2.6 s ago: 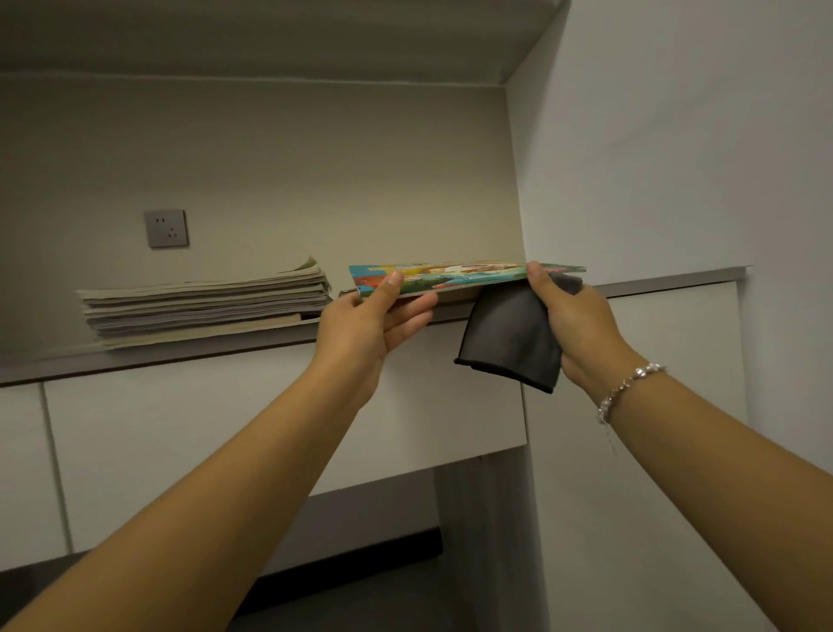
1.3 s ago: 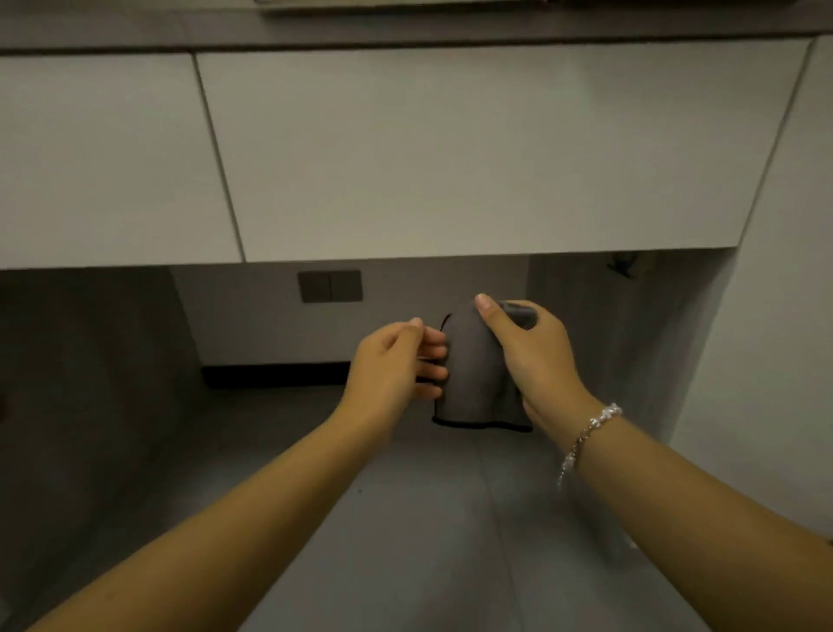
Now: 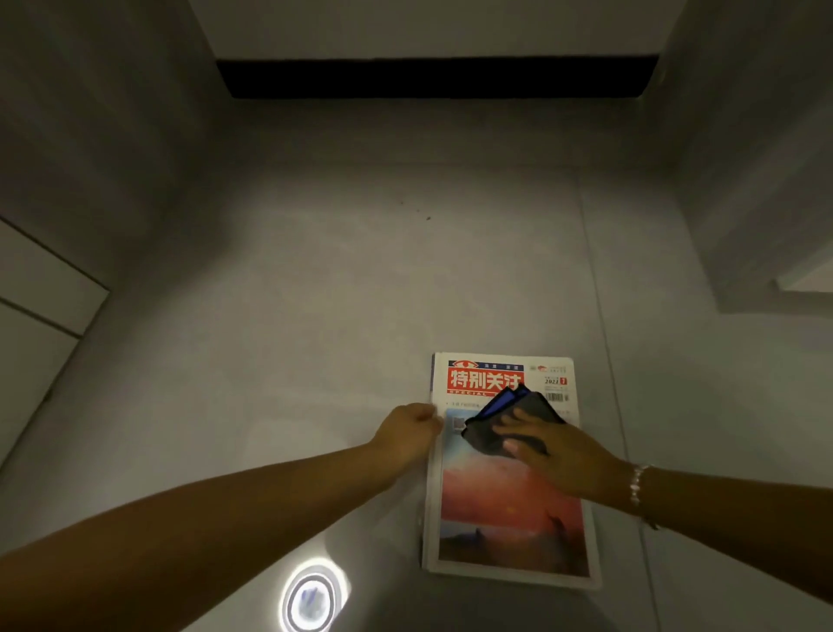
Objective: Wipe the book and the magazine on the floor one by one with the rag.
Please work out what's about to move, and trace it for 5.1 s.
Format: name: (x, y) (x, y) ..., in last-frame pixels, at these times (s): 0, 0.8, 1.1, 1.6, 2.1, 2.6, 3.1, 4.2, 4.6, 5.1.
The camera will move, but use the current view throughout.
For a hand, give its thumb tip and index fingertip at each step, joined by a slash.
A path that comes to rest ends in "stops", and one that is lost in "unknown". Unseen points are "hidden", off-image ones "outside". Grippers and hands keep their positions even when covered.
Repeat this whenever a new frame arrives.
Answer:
gray and blue rag: (508, 422) (512, 421) (519, 422) (513, 378) (528, 377) (520, 395) (498, 418) (551, 425) (530, 481) (558, 472)
magazine with red sunset cover: (509, 469) (509, 469) (513, 462) (515, 460) (514, 462) (513, 460) (511, 456) (505, 441) (499, 437) (505, 443)
left hand: (438, 413)/(436, 405) (428, 421)/(443, 420) (449, 426)/(451, 420) (448, 432)/(447, 429) (446, 433)/(447, 427) (448, 432)/(449, 423) (440, 409)/(449, 417) (463, 431)/(460, 420) (450, 423)/(445, 408) (451, 423)/(446, 407)
right hand: (502, 439)/(489, 415) (509, 420)/(488, 410) (496, 435)/(479, 417) (475, 394)/(477, 359) (495, 409)/(489, 367) (494, 434)/(481, 392) (464, 460)/(455, 414) (524, 465)/(514, 428) (523, 528)/(498, 494) (550, 521)/(523, 483)

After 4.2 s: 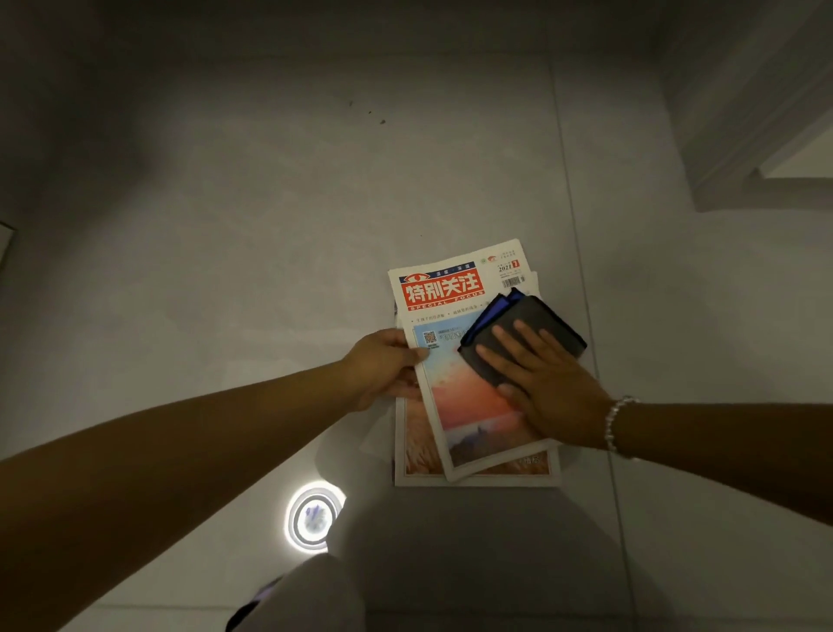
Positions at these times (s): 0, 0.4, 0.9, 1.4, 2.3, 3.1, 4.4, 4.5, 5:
gray and blue rag: (521, 339) (500, 394) (527, 384) (516, 308) (507, 301) (568, 284) (503, 289) (486, 315) (457, 349)
magazine with red sunset cover: (474, 358) (468, 355) (473, 361) (477, 361) (462, 332) (462, 398) (475, 396) (474, 397) (474, 388)
left hand: (430, 352)/(428, 342) (417, 346)/(412, 331) (418, 345)/(413, 329) (420, 347)/(414, 328) (397, 274)/(397, 270) (403, 362)/(402, 355) (407, 359)/(413, 357) (402, 352)/(412, 354) (400, 332)/(413, 347)
right hand: (494, 380)/(484, 345) (494, 439)/(469, 410) (519, 430)/(493, 397) (501, 340)/(479, 312) (462, 278)/(453, 280) (551, 241)/(557, 259) (468, 318)/(461, 282) (448, 349)/(440, 313) (422, 395)/(405, 355)

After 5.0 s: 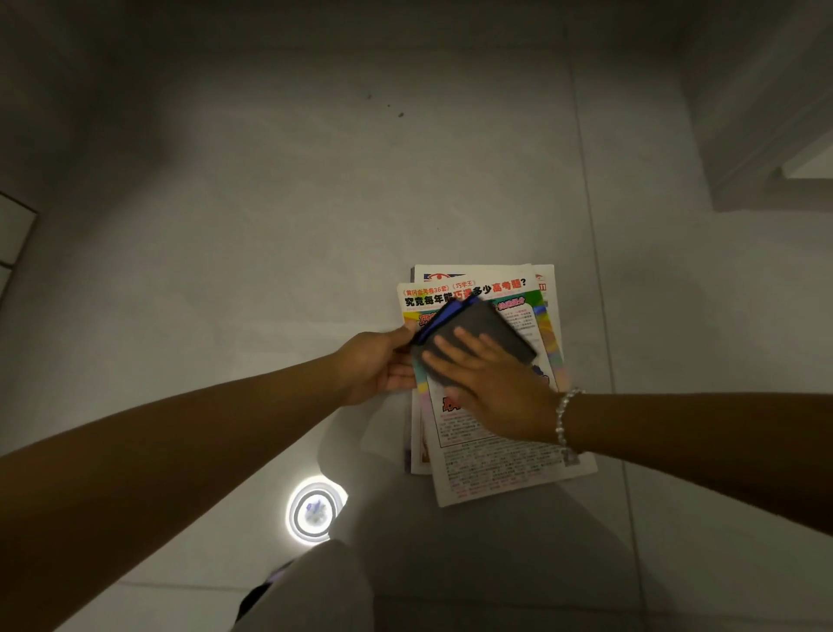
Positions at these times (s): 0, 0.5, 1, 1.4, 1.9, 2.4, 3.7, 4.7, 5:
gray and blue rag: (472, 341) (518, 315) (512, 313) (508, 340) (556, 299) (560, 290) (549, 253) (587, 389) (594, 375)
magazine with red sunset cover: (489, 381) (492, 373) (472, 339) (470, 321) (471, 318) (470, 313) (459, 319) (421, 282) (403, 293)
left hand: (416, 324)/(428, 339) (421, 337)/(426, 346) (404, 333)/(408, 334) (418, 322)/(420, 319) (419, 323)/(418, 320) (416, 317)/(415, 311) (404, 272)/(420, 269) (348, 251)/(359, 249) (340, 241)/(352, 239)
right hand: (437, 386)/(420, 346) (492, 356)/(479, 318) (485, 348)/(474, 319) (481, 387)/(464, 358) (515, 337)/(510, 303) (519, 306)/(520, 272) (541, 207)/(516, 224) (544, 325)/(542, 344) (557, 312)/(552, 330)

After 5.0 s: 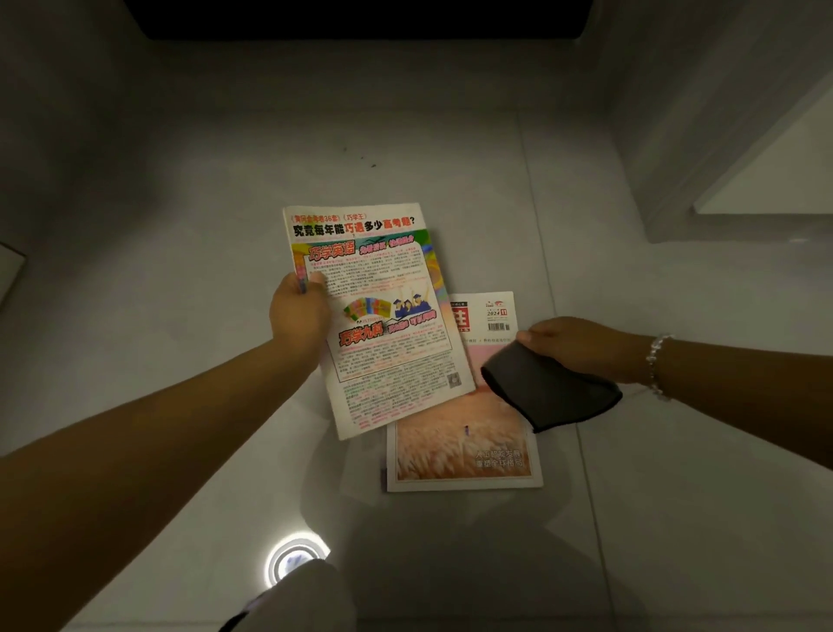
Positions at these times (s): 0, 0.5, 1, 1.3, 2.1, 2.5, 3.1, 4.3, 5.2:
gray and blue rag: (549, 386) (496, 324) (537, 258) outside hidden hidden hidden hidden (449, 243)
magazine with red sunset cover: (375, 318) (414, 309) (444, 209) (526, 74) hidden hidden hidden hidden hidden
left hand: (317, 272)/(328, 271) (383, 243)/(389, 252) (428, 140)/(428, 159) outside unknown
right hand: (512, 330)/(511, 347) (458, 269)/(441, 264) (453, 216)/(436, 201) outside unknown

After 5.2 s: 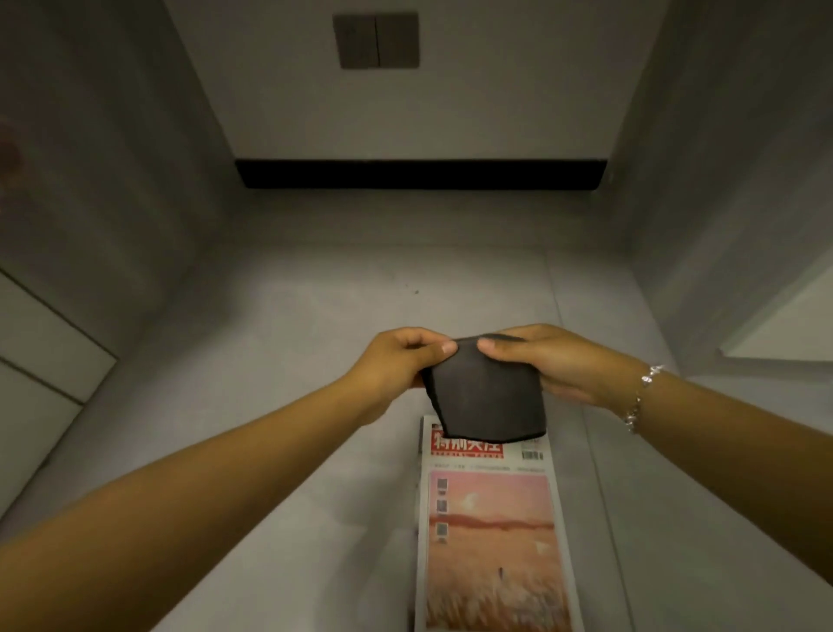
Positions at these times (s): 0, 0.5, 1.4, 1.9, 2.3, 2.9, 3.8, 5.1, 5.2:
gray and blue rag: (485, 388) (493, 478) (506, 484) (507, 485) (507, 483) (470, 437) (524, 444) (523, 446) (506, 463)
magazine with pink wheat field cover: (493, 528) (493, 528) (493, 528) (496, 522) (495, 523) (494, 519) (497, 524) (493, 506) (493, 506)
left hand: (451, 350)/(455, 353) (415, 471)/(419, 470) (431, 491)/(423, 466) (432, 483)/(426, 480) (437, 506)/(434, 496) (432, 510)/(433, 504) (438, 505)/(437, 498) (436, 486)/(437, 491) (436, 485)/(436, 492)
right hand: (475, 346)/(465, 357) (473, 509)/(468, 477) (478, 521)/(472, 473) (477, 518)/(473, 472) (477, 519)/(469, 473) (442, 460)/(430, 419) (491, 467)/(491, 428) (488, 476)/(487, 427) (476, 500)/(469, 449)

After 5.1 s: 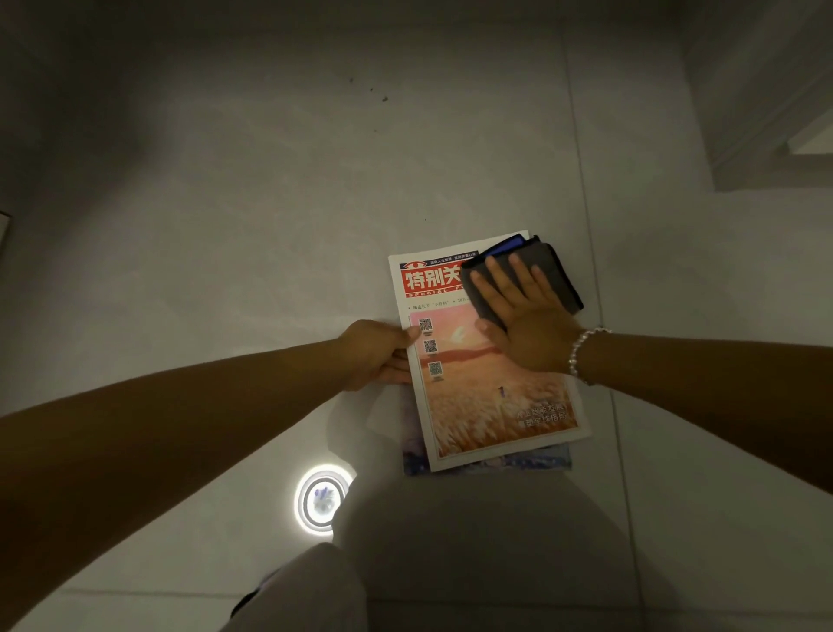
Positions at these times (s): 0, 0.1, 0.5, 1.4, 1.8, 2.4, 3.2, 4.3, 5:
gray and blue rag: (521, 284) (500, 304) (466, 384) (470, 400) (530, 309) (531, 332) (504, 324) (553, 296) (524, 282)
magazine with pink wheat field cover: (484, 349) (483, 349) (483, 349) (485, 345) (482, 345) (484, 349) (483, 325) (468, 377) (472, 377)
left hand: (420, 334)/(422, 338) (420, 333)/(421, 340) (419, 333)/(418, 335) (419, 335)/(417, 334) (420, 337)/(420, 337) (420, 336)/(418, 336) (453, 291)/(464, 299) (405, 361)/(406, 353) (406, 359)/(408, 348)
right hand: (479, 319)/(479, 266) (465, 344)/(457, 292) (456, 439)/(426, 400) (459, 453)/(432, 413) (506, 350)/(494, 308) (516, 377)/(500, 349) (463, 282)/(459, 292) (530, 274)/(532, 280) (482, 316)/(481, 271)

